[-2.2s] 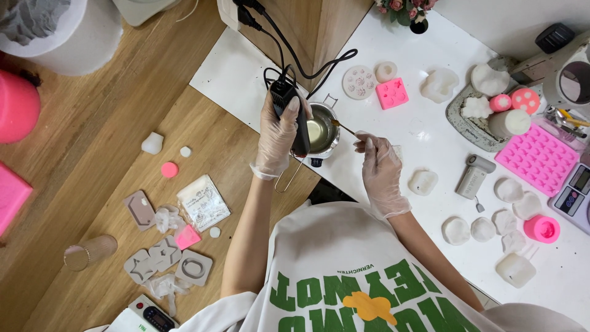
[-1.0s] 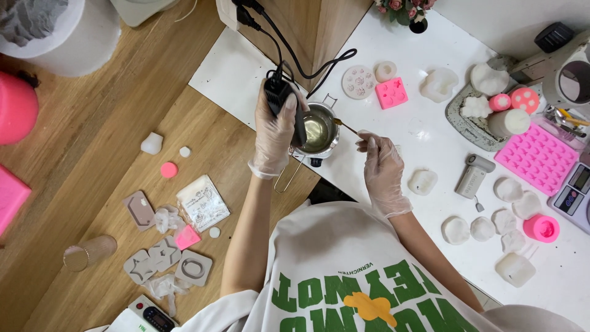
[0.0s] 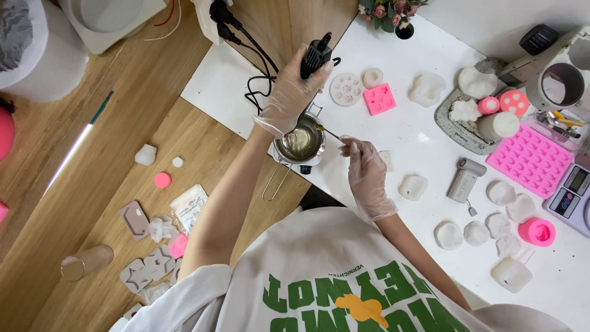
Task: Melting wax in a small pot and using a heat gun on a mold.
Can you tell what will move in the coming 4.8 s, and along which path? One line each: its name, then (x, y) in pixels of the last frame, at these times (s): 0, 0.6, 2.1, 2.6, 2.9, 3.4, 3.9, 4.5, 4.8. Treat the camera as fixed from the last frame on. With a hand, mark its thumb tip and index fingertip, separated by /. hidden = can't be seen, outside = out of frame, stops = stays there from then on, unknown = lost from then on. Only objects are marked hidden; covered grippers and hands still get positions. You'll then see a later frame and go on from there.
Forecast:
black heat gun with red nozzle: (310, 74) (318, 73) (228, 89) (236, 82) (238, 84) (247, 92) (263, 109) (264, 96) (258, 106)
gold spoon: (333, 135) (333, 137) (317, 136) (315, 136) (316, 135) (316, 136) (324, 134) stops
left hand: (331, 68)/(325, 58) (340, 72)/(336, 56) (210, 66)/(219, 68) (225, 59)/(231, 61) (232, 62)/(238, 64) (243, 69)/(244, 73) (259, 88)/(264, 92) (269, 73)/(265, 79) (264, 79)/(256, 85)
right hand: (350, 146)/(343, 140) (351, 149)/(343, 142) (338, 143)/(326, 141) (337, 144)/(324, 141) (337, 143)/(325, 141) (338, 144)/(325, 140) (344, 142)/(331, 139) stops

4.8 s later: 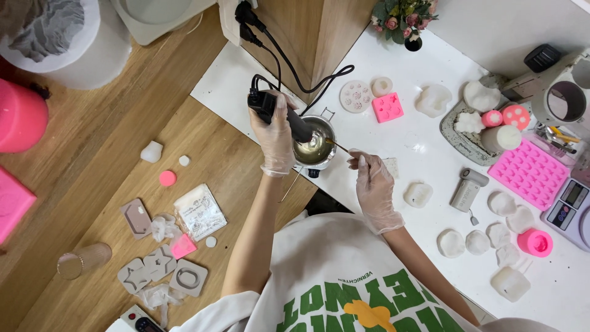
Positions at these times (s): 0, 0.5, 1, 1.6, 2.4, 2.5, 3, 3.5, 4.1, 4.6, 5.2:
black heat gun with red nozzle: (281, 116) (266, 112) (212, 155) (219, 176) (225, 156) (224, 161) stops
gold spoon: (340, 147) (336, 146) (323, 137) (319, 141) (319, 128) (321, 133) (328, 135) (321, 145) (324, 140) stops
left hand: (287, 89)/(278, 95) (259, 88)/(258, 90) (232, 150)/(218, 149) (216, 138)/(213, 153) (204, 137)/(206, 147) (224, 142)/(229, 150) (237, 147)/(262, 140) (230, 156)/(257, 141) (263, 163)/(273, 159) (279, 184)/(267, 183) (332, 254)/(331, 243)
right hand: (362, 156)/(348, 153) (358, 155)/(346, 153) (336, 136)/(328, 137) (334, 132)/(327, 135) (327, 125)/(321, 131) (327, 128)/(323, 135) (338, 130)/(331, 135) (337, 143)/(341, 137) (345, 164)/(363, 132) (347, 169)/(349, 161) (348, 190)/(352, 185)

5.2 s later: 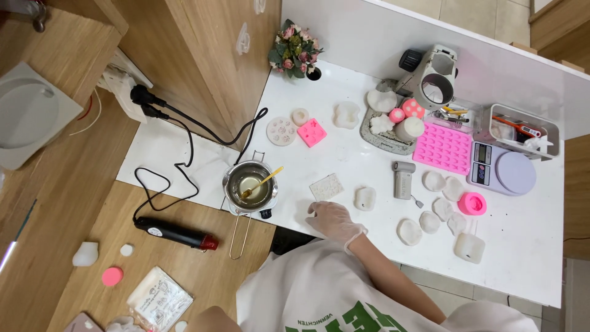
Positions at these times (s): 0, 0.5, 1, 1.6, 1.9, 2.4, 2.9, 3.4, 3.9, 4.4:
gold spoon: (263, 182) (263, 182) (263, 182) (263, 182) (263, 182) (263, 182) (263, 182) (279, 176) (299, 172) (332, 176)
small steel melting pot: (251, 186) (251, 186) (251, 186) (251, 186) (251, 186) (251, 186) (264, 188) (265, 179) (284, 175) (319, 177)
translucent rounded square mold: (365, 198) (365, 198) (367, 198) (305, 179) (305, 178) (305, 178) (308, 180) (304, 180) (329, 192) (350, 194)
flat translucent textured mold: (325, 188) (325, 188) (325, 188) (333, 185) (337, 184) (341, 182) (354, 185) (354, 185) (354, 185) (360, 180)
left hand: (314, 286)/(310, 275) (243, 225)/(228, 209) (250, 241)/(234, 236) (256, 232)/(260, 234) (257, 230)/(256, 238) (259, 229)/(255, 241) (265, 228)/(261, 240) (270, 221)/(267, 233) (288, 216)/(285, 230) (321, 213)/(315, 228)
right hand: (310, 219)/(312, 212) (367, 223)/(387, 184) (364, 213)/(370, 184) (305, 195)/(305, 165) (313, 205)/(322, 167) (333, 199)/(334, 173) (308, 183)/(308, 171) (309, 201)/(307, 160) (331, 210)/(332, 179) (363, 183)/(361, 166)

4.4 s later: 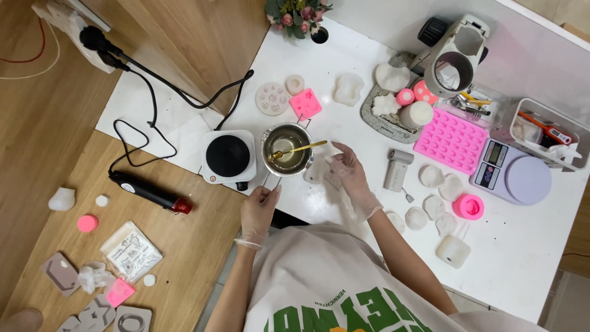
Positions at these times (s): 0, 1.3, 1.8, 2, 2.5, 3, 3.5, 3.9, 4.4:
black heat gun with red nozzle: (150, 192) (150, 192) (150, 192) (148, 188) (116, 208) (213, 138) (472, 85) outside (497, 160)
gold spoon: (299, 149) (236, 142) (243, 141) stops
small steel melting pot: (287, 149) (225, 149) (232, 149) stops
flat translucent textured mold: (334, 159) (344, 166) stops
left hand: (280, 188)/(273, 202) (228, 190)/(230, 202) (158, 205)/(170, 211) (150, 192)/(134, 207) (118, 209)/(107, 209) (240, 159)/(224, 129) (510, 152)/(498, 84) outside/(546, 154) (410, 125)/(398, 106)
right hand: (329, 162)/(333, 144) (304, 180)/(303, 166) (308, 189)/(310, 174) (313, 195)/(314, 179) (310, 208)/(307, 194) (303, 183)/(308, 146) (560, 60)/(481, 62) outside (465, 177)/(483, 146)

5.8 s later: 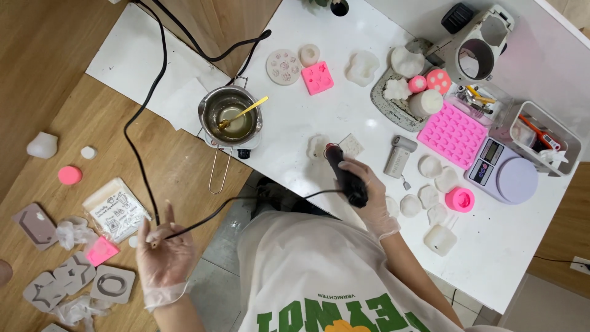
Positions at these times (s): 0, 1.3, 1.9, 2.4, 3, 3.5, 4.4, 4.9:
black heat gun with red nozzle: (347, 175) (349, 137) (367, 153) (368, 154) (366, 152) (372, 145) (360, 137) (356, 162)
left hand: (144, 216)/(161, 203) (239, 31)/(260, 16) (334, 43)/(348, 37) (374, 36)/(386, 25) (368, 24)/(379, 9) (359, 13)/(370, 6) (356, 5)/outside (287, 10)/outside
right hand: (336, 188)/(342, 165) (339, 142)/(346, 132) (361, 149)/(367, 146) (360, 151)/(365, 147) (353, 152)/(362, 144) (358, 147)/(365, 140) (347, 140)/(356, 138) (339, 171)/(351, 152)

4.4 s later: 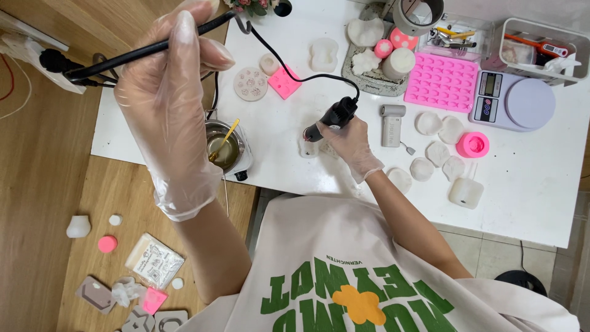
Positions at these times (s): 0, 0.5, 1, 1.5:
black heat gun with red nozzle: (330, 120) (330, 147) (302, 171) (301, 165)
left hand: (186, 25)/(205, 10) (129, 54)/(136, 36) (46, 143)/(62, 136) (53, 138)/(70, 129)
right hand: (322, 127)/(330, 121) (321, 159)/(325, 138) (306, 185)/(297, 162) (305, 177)/(296, 156)

